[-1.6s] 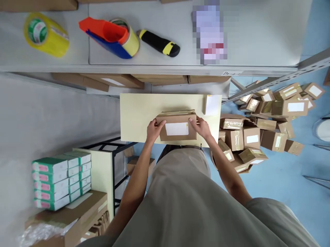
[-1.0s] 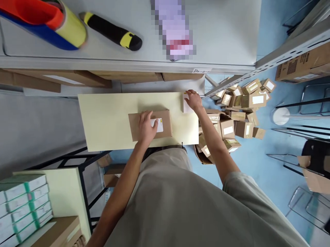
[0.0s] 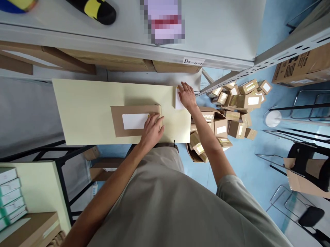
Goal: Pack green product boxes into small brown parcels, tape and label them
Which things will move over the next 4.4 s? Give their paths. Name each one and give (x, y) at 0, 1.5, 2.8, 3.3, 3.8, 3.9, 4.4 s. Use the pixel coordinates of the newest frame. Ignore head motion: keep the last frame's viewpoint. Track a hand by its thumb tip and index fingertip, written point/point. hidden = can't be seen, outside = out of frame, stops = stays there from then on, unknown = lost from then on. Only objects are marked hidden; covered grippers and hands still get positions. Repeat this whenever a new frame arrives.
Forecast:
white adhesive label: (180, 99) (181, 143) outside outside outside outside (22, 159)
left hand: (163, 126)/(166, 117) (177, 117)/(179, 111) (37, 172)/(68, 162) (10, 174)/(46, 166) (4, 174)/(33, 170) (18, 170)/(36, 168) unknown
right hand: (180, 93)/(177, 86) (181, 139)/(182, 140) (84, 140)/(98, 132) (13, 181)/(21, 173) (18, 176)/(28, 168) (34, 169)/(44, 162) (56, 160)/(84, 159)

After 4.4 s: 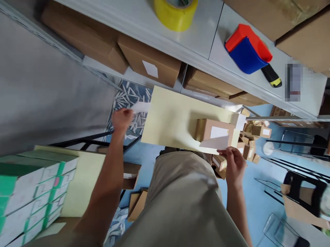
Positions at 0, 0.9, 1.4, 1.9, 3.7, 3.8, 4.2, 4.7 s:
white adhesive label: (214, 143) (223, 133) (230, 137) (231, 144) (214, 131) (214, 131) (215, 132) (217, 132)
right hand: (228, 147)/(225, 151) (221, 145)/(217, 143) (239, 137)/(232, 138) (239, 141)/(232, 142) (224, 133)/(221, 134) (223, 133)/(221, 134) (226, 132)/(223, 131) (210, 138)/(213, 126)

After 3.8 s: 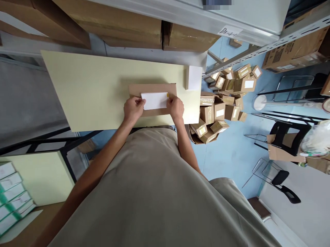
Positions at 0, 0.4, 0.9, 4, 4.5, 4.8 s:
small sealed brown parcel: (153, 98) (153, 98) (153, 98) (201, 140) (210, 137) (211, 133)
right hand: (169, 100)/(167, 103) (170, 99)/(170, 99) (142, 112)/(149, 95) (218, 158)/(215, 153) unknown

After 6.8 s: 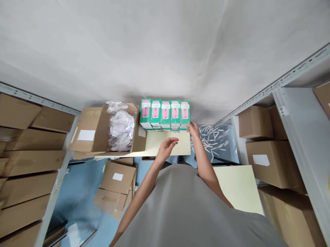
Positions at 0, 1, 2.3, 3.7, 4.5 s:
green product box with pink picture: (185, 114) (201, 174) (273, 237) outside outside
left hand: (178, 142)/(178, 140) (195, 166)/(198, 163) outside/(269, 231) outside outside
right hand: (187, 121)/(189, 122) (209, 200)/(211, 193) outside unknown

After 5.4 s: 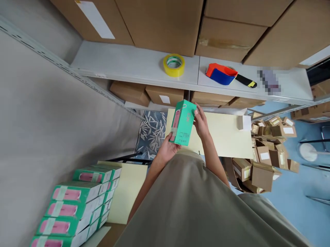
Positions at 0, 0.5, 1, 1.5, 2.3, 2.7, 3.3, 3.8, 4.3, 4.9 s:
green product box with pink picture: (183, 123) (185, 126) (192, 129) (193, 133) (195, 133) (183, 138) (196, 127) (187, 132) (183, 134) (177, 128)
left hand: (173, 132)/(177, 132) (182, 137)/(176, 130) (187, 140)/(183, 133) (183, 140)/(185, 140) (183, 138)/(186, 138) unknown
right hand: (194, 110)/(192, 104) (194, 113)/(193, 110) (198, 116)/(198, 115) (204, 117)/(199, 116) (206, 120)/(206, 119) (181, 158)/(176, 150) (204, 117)/(205, 112) (189, 130)/(185, 142) (188, 135)/(182, 144) (178, 120)/(180, 117)

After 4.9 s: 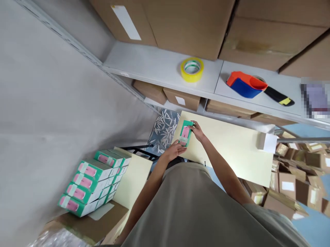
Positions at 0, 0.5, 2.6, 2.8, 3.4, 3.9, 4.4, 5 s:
foldable brown carton with white stickers: hidden hidden outside outside outside outside (179, 179) (221, 150)
left hand: (183, 142)/(181, 140) (187, 141)/(185, 140) outside unknown
right hand: (188, 126)/(191, 122) (189, 123)/(191, 120) outside outside outside outside (212, 188)/(216, 179) (235, 161)/(233, 156)

